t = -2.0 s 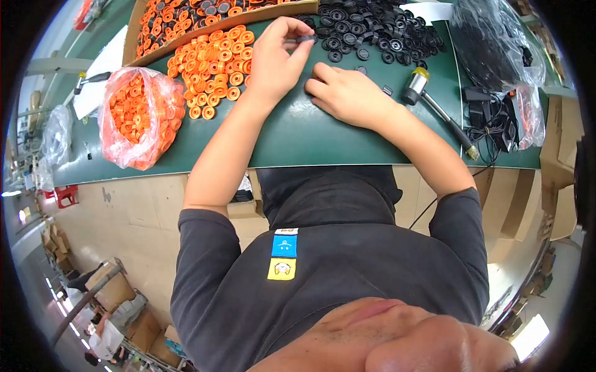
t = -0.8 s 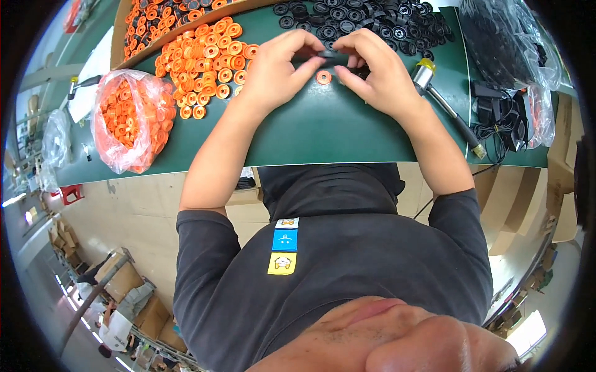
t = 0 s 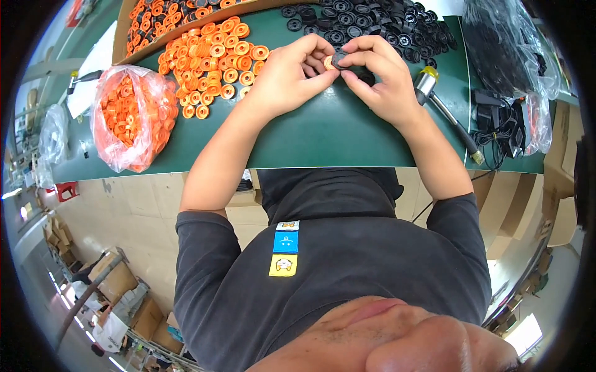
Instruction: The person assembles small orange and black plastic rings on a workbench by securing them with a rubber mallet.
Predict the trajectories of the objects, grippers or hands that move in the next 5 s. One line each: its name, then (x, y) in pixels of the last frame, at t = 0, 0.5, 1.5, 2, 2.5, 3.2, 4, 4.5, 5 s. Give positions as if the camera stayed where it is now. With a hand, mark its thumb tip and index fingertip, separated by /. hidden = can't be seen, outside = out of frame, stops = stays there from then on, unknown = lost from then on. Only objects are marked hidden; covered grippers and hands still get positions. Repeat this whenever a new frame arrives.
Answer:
orange plastic ring: (330, 62) (332, 55) (333, 60) (333, 62) (333, 65) hidden hidden (346, 54) (347, 56)
left hand: (333, 75)/(330, 59) (330, 64)/(336, 45) (328, 69)/(336, 52) (329, 70)/(339, 53) (329, 74)/(337, 52) (327, 73)/(337, 55) (334, 63)/(340, 56) (336, 62)/(340, 48) (336, 63)/(342, 55)
right hand: (347, 71)/(343, 59) (347, 67)/(343, 46) (348, 74)/(342, 52) (345, 77)/(344, 55) (345, 77)/(342, 57) (343, 79)/(342, 58) (343, 79)/(340, 58) (346, 68)/(346, 51) (346, 70)/(344, 56)

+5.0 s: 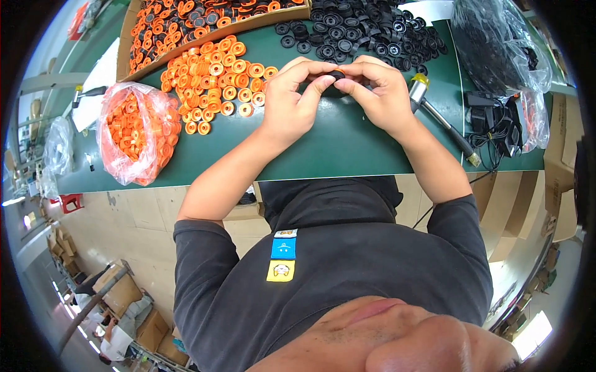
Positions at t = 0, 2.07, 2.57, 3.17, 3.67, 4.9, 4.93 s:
rubber mallet with yellow and black head: (437, 115) (385, 118) (387, 115) (392, 115) (429, 122) hidden hidden
black plastic cap: (335, 76) hidden (341, 103) (341, 103) (344, 102) hidden hidden
orange plastic ring: (339, 71) hidden hidden (345, 102) (347, 102) hidden hidden
left hand: (329, 78)/(333, 69) (325, 70)/(329, 67) (324, 70)/(328, 64) (323, 72)/(328, 68) (343, 105)/(342, 89) outside outside
right hand: (339, 84)/(336, 71) (397, 132)/(396, 130) (395, 132)/(392, 129) (398, 133)/(393, 128) (430, 135)/(432, 127) (354, 85)/(352, 73) (356, 85)/(353, 74)

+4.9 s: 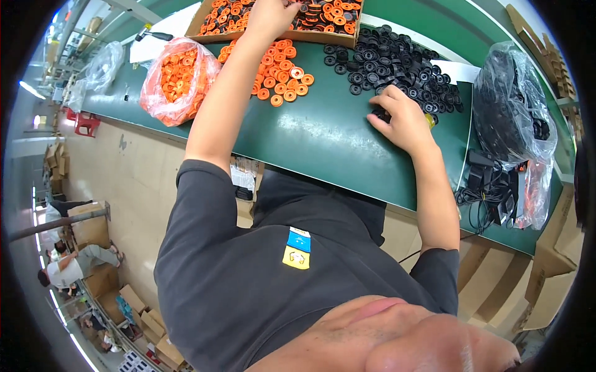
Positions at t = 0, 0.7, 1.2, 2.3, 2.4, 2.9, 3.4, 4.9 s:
black plastic cap: (382, 113) (383, 113) (368, 82) (364, 95) (365, 94) (363, 97) (362, 98) (359, 119)
orange plastic ring: hidden (343, 70) (361, 84) (360, 96) (361, 95) (358, 97) hidden (362, 124)
left hand: (298, 5)/outside (344, 72)/(348, 64) (359, 87)/(368, 76) (357, 101)/(369, 90) (357, 101)/(369, 90) (355, 101)/(365, 90) (358, 97)/(365, 89) (363, 118)/(366, 116)
right hand: (374, 115)/(374, 105) (382, 118)/(380, 108) (368, 94)/(373, 77) (362, 107)/(368, 88) (361, 107)/(369, 88) (359, 109)/(365, 93) (359, 108)/(361, 88) (416, 99)/(420, 89)

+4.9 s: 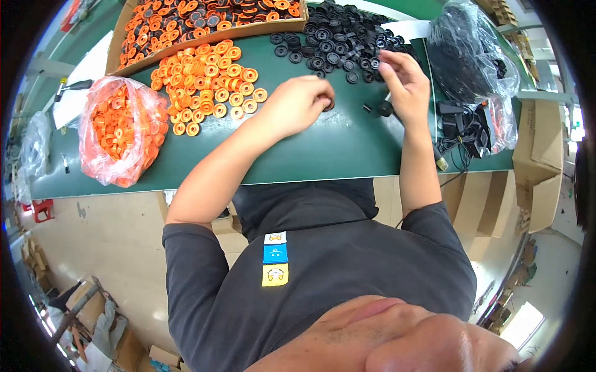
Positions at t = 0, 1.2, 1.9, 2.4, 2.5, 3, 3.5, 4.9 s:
rubber mallet with yellow and black head: hidden (370, 124) (357, 132) (372, 122) (367, 120) (413, 120) hidden (420, 123)
left hand: (329, 101)/(330, 98) (322, 77)/(326, 66) (320, 76)/(324, 66) (314, 92)/(321, 86) (312, 95)/(320, 88) (324, 121)/(329, 102) (323, 108)/(322, 96) (284, 61)/(281, 51)
right hand: (379, 67)/(380, 56) (370, 135)/(369, 126) (362, 140)/(359, 124) (372, 133)/(368, 121) (367, 130)/(364, 116) (410, 126)/(413, 117) (373, 84)/(371, 69) (344, 77)/(346, 67)

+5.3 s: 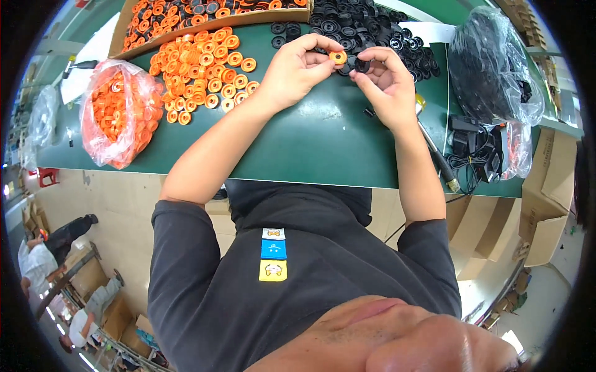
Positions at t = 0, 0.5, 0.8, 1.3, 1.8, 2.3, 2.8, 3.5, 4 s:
black plastic cap: (361, 65) (364, 66) (368, 63) (362, 70) (359, 71) (353, 73) (350, 76) (347, 77) (345, 71)
orange plastic ring: (338, 57) (349, 65) (351, 68) (349, 69) (348, 70) (344, 71) (343, 73) (346, 68) (347, 65)
left hand: (335, 64)/(340, 50) (344, 70)/(348, 56) (347, 78)/(351, 62) (346, 77)/(351, 59) (343, 75)/(350, 59) (341, 77)/(349, 63) (340, 77)/(348, 64) (341, 72)/(345, 62) (340, 72)/(347, 58)
right hand: (354, 74)/(356, 55) (359, 76)/(365, 57) (367, 70)/(368, 55) (354, 77)/(361, 57) (350, 81)/(356, 59) (347, 85)/(355, 64) (345, 87)/(354, 65) (344, 87)/(351, 67) (342, 82)/(350, 61)

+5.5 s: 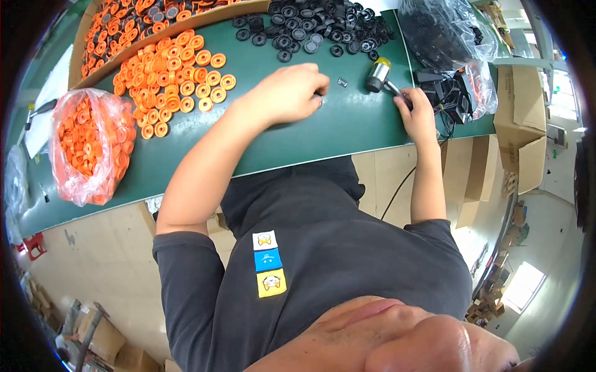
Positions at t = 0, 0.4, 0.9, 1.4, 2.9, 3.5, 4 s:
rubber mallet with yellow and black head: (395, 91) (361, 112) (353, 112) (348, 110) (390, 96) (396, 99) (396, 99)
black plastic cap: hidden (316, 100) (316, 100) hidden (311, 85) hidden hidden
orange plastic ring: hidden (315, 104) hidden hidden (312, 88) hidden hidden
black plastic cap: hidden hidden hidden hidden hidden (287, 55) (299, 61)
left hand: (317, 98)/(318, 91) (318, 69)/(322, 68) (322, 65)/(326, 64) (320, 60)/(323, 60) (314, 91)/(311, 79) (203, 14)/outside (233, 56)/(236, 49)
right hand: (394, 101)/(401, 94) (368, 122)/(366, 118) (361, 124)/(358, 117) (357, 123)/(352, 114) (393, 105)/(396, 94) (287, 67)/(284, 51) (299, 68)/(298, 54)

